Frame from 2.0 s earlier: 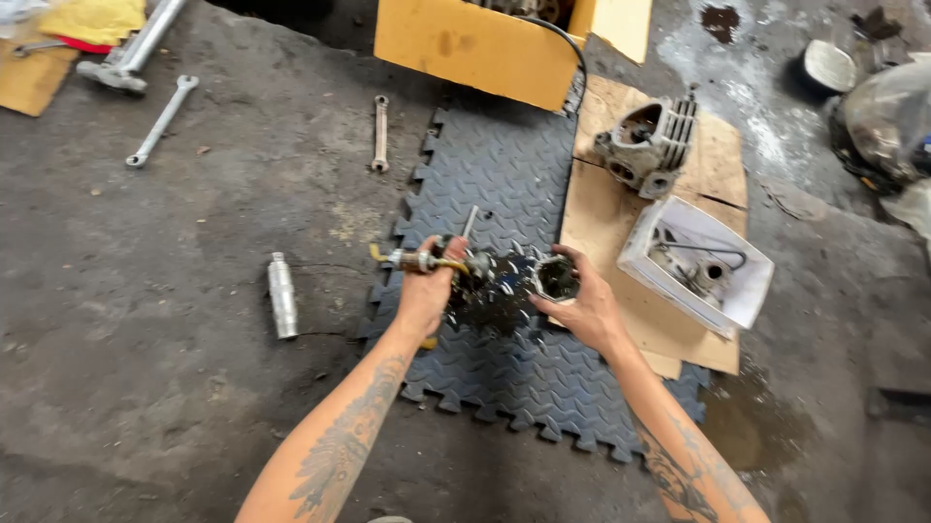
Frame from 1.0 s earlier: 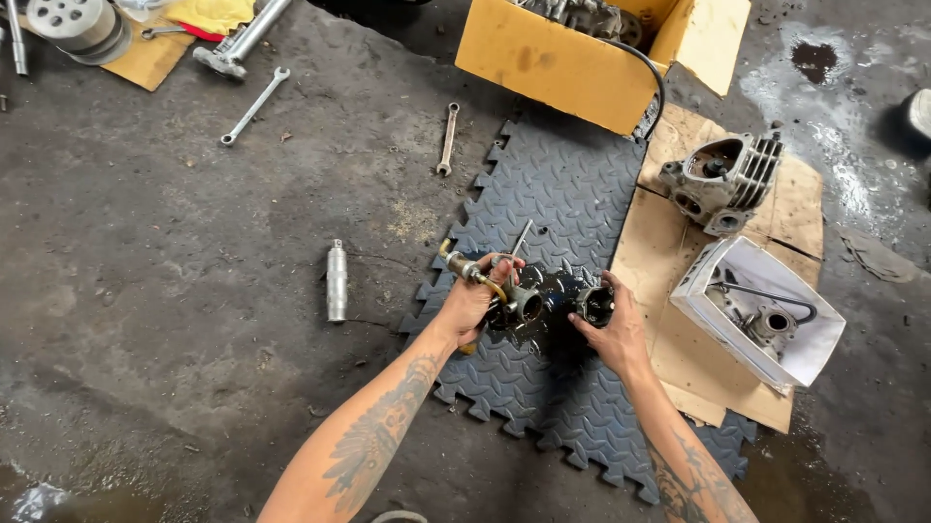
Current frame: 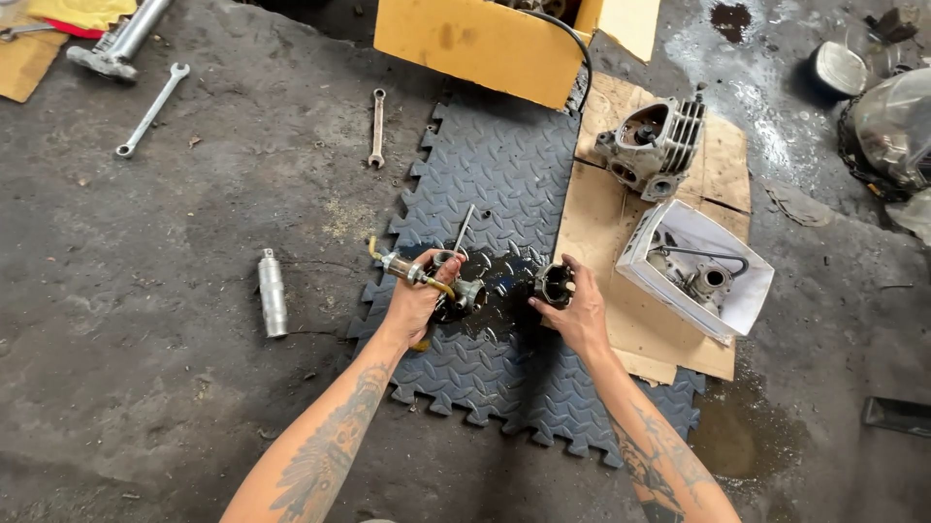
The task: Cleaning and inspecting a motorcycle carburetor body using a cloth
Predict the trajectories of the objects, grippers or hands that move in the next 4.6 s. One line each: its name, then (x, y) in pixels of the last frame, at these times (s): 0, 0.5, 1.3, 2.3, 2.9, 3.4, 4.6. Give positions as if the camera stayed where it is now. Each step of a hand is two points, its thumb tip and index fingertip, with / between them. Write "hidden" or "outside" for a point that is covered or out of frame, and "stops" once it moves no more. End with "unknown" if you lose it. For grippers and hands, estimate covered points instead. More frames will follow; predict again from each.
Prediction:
carburetor body with fuel filter and yellow hose: (452, 285) (453, 286) (482, 284) (496, 306) (472, 283) (482, 291) (515, 291)
left hand: (463, 254)/(463, 253) (463, 257)/(465, 257) (490, 280)/(481, 262) (497, 328)/(495, 288) (470, 292)/(460, 276) (476, 295)/(470, 256) (520, 333)/(505, 263)
right hand: (532, 303)/(567, 255) (534, 303)/(572, 256) (491, 307)/(495, 280) (515, 314)/(514, 301) (510, 284)/(488, 262) (490, 297)/(494, 280) (541, 285)/(530, 259)

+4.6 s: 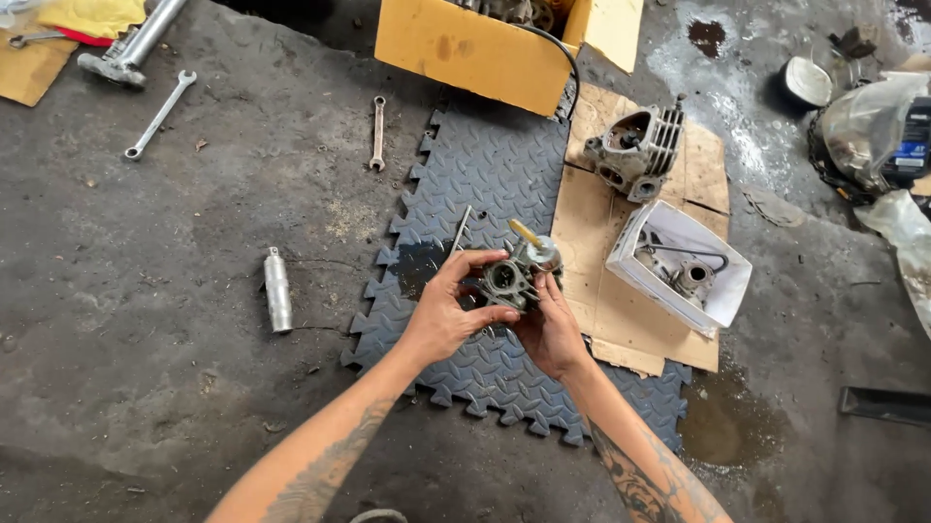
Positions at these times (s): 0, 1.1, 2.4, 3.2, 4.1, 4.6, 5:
carburetor body with fuel filter and yellow hose: (514, 280) (516, 282) (472, 282) (476, 291) (468, 296) (478, 300) (476, 301)
metal carburetor float bowl: (548, 276) (548, 276) (548, 276) (544, 277) (521, 266) (506, 270) (500, 269)
left hand: (520, 316)/(505, 252) (504, 280)/(497, 255) (487, 293)/(470, 276) (492, 315)/(485, 275) (483, 299)/(482, 278) stops
right hand: (538, 276)/(527, 252) (543, 272)/(530, 258) (485, 296)/(483, 266) (527, 304)/(540, 251) (510, 298)/(511, 235) (502, 295)/(497, 240) (504, 289)/(492, 240)

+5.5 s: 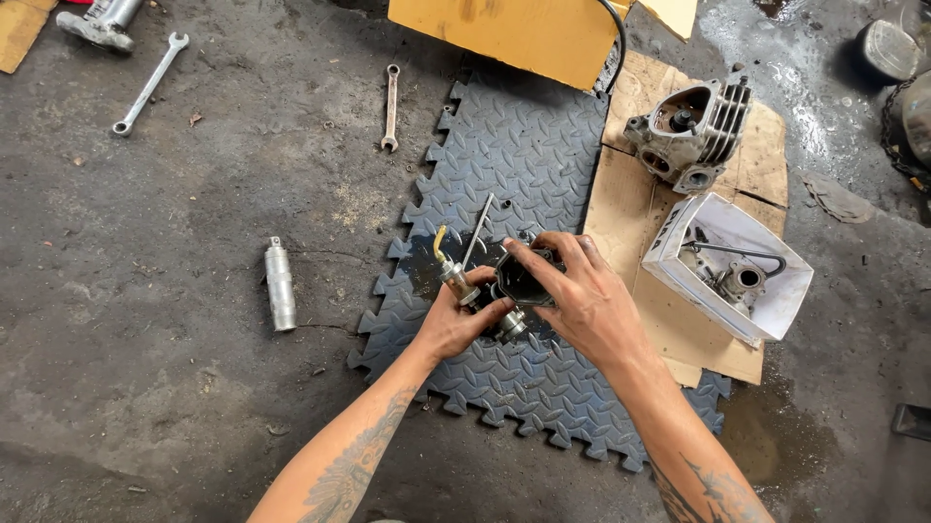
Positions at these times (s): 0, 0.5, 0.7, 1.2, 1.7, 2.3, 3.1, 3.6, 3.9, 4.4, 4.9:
carburetor body with fuel filter and yellow hose: (499, 309) (496, 307) (491, 294) (480, 282) (483, 285) (482, 281) (475, 278) (472, 285) (471, 284) (469, 281) (480, 280)
metal carburetor float bowl: (525, 278) (543, 270) (550, 270) (530, 281) (522, 280) (555, 262) (545, 271) stops
left hand: (508, 302)/(506, 289) (504, 299)/(504, 290) (498, 275)/(500, 274) (508, 298)/(497, 266) (508, 295)/(502, 271) (507, 306)/(488, 264) (488, 279)/(482, 263) (487, 277)/(474, 273) (489, 286)/(470, 272) (480, 273)/(473, 262) (485, 271)/(482, 253)
right hand: (539, 298)/(515, 245) (535, 300)/(537, 230) (537, 301)/(543, 231) (537, 304)/(517, 250) (536, 310)/(509, 250) (532, 293)/(549, 221) (529, 299)/(540, 229) (526, 298)/(539, 228) (525, 301)/(539, 231) (524, 301)/(535, 230) (527, 299)/(543, 235)

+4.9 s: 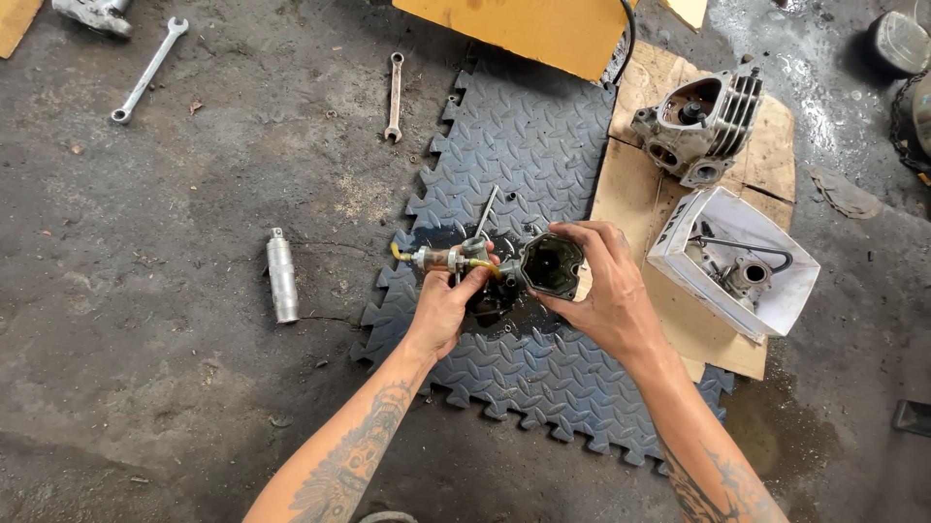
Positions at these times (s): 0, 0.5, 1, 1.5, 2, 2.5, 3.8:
carburetor body with fuel filter and yellow hose: (484, 273) (476, 262) (482, 262) (487, 277) (472, 280) (477, 274) (484, 294)
metal carburetor float bowl: (551, 264) (517, 274) (514, 274) (561, 249) (563, 260) (545, 290) (567, 290)
left hand: (490, 264)/(487, 246) (499, 248)/(500, 236) (508, 247)/(515, 252) (494, 251)/(504, 253) (467, 246)/(488, 252) (495, 269)/(488, 241) (505, 291)/(502, 272)
right hand: (533, 293)/(550, 228) (517, 297)/(511, 238) (523, 299)/(506, 241) (537, 275)/(566, 211) (540, 288)/(562, 230) (525, 314)/(546, 265) (489, 312)/(497, 333)

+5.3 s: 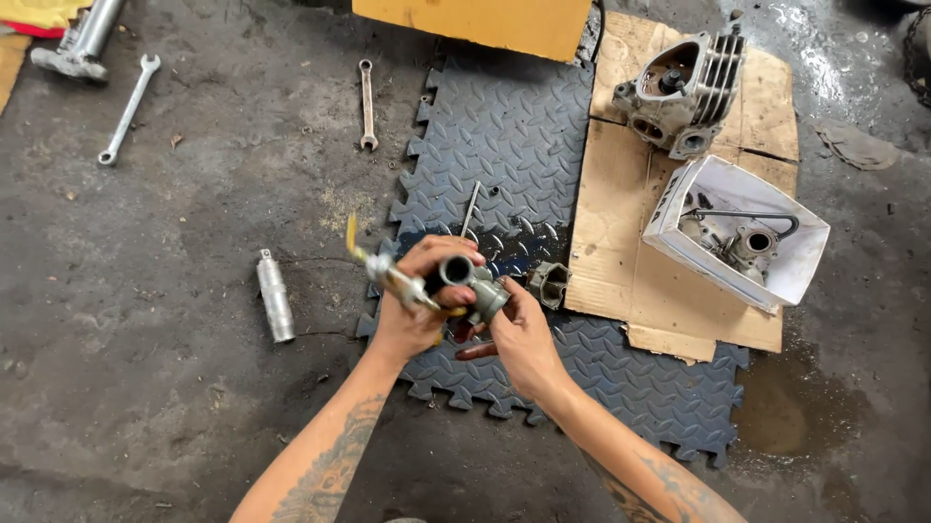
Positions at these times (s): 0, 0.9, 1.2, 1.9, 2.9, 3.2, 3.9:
carburetor body with fuel filter and yellow hose: (468, 289) (441, 281) (450, 286) (446, 284) (448, 285) (446, 277) (458, 277)
metal carburetor float bowl: (548, 283) (548, 283) (548, 283) (548, 283) (548, 283) (546, 283) (521, 283)
left hand: (478, 297)/(475, 267) (418, 270)/(446, 256) (429, 276)/(458, 261) (456, 285)/(455, 259) (431, 253)/(445, 257) (413, 236)/(441, 244) (430, 232)/(454, 237)
right hand: (473, 290)/(472, 302) (481, 304)/(476, 323) (468, 321)/(482, 334) (470, 360)/(454, 326) (540, 316)/(554, 241) (541, 312)/(552, 251) (515, 308)/(528, 239)

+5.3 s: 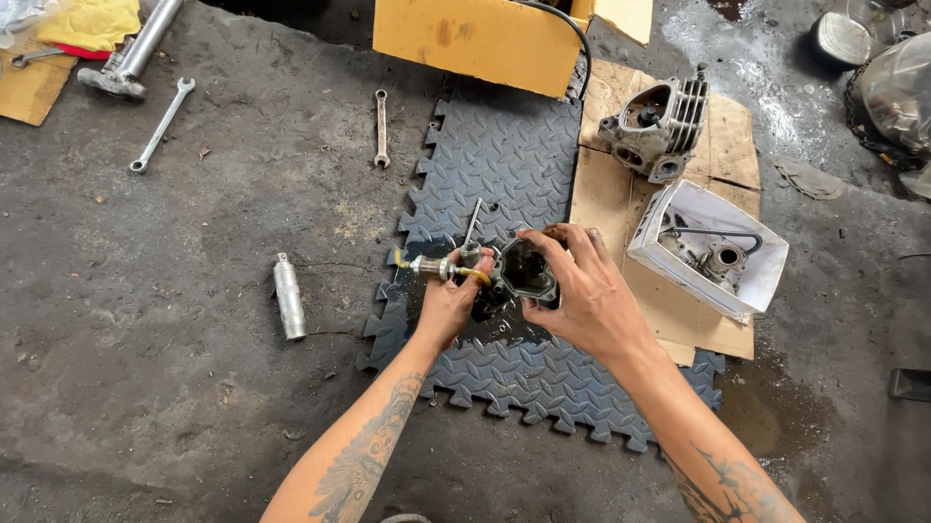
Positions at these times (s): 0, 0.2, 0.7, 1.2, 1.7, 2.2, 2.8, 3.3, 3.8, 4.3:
carburetor body with fuel filter and yellow hose: (480, 275) (480, 279) (475, 276) (471, 287) (475, 288) (468, 292) (469, 286) (470, 288) (467, 276) (444, 273)
metal carburetor float bowl: (528, 269) (526, 273) (511, 273) (519, 269) (532, 260) (515, 272) (497, 276) (542, 298) stops
left hand: (495, 264)/(491, 259) (501, 277)/(479, 256) (481, 259)/(479, 254) (461, 254)/(473, 265) (474, 256)/(483, 263) (471, 258)/(482, 259) (465, 250)/(482, 252) (469, 280)/(472, 254) (470, 271)/(468, 247) (438, 265)/(443, 242)
right hand: (527, 302)/(525, 236) (528, 307)/(522, 243) (522, 299)/(508, 244) (512, 305)/(515, 239) (527, 297)/(530, 221) (525, 304)/(512, 235) (512, 311)/(470, 270) (528, 326)/(540, 278) (496, 336)/(484, 307) (495, 335)/(466, 287)

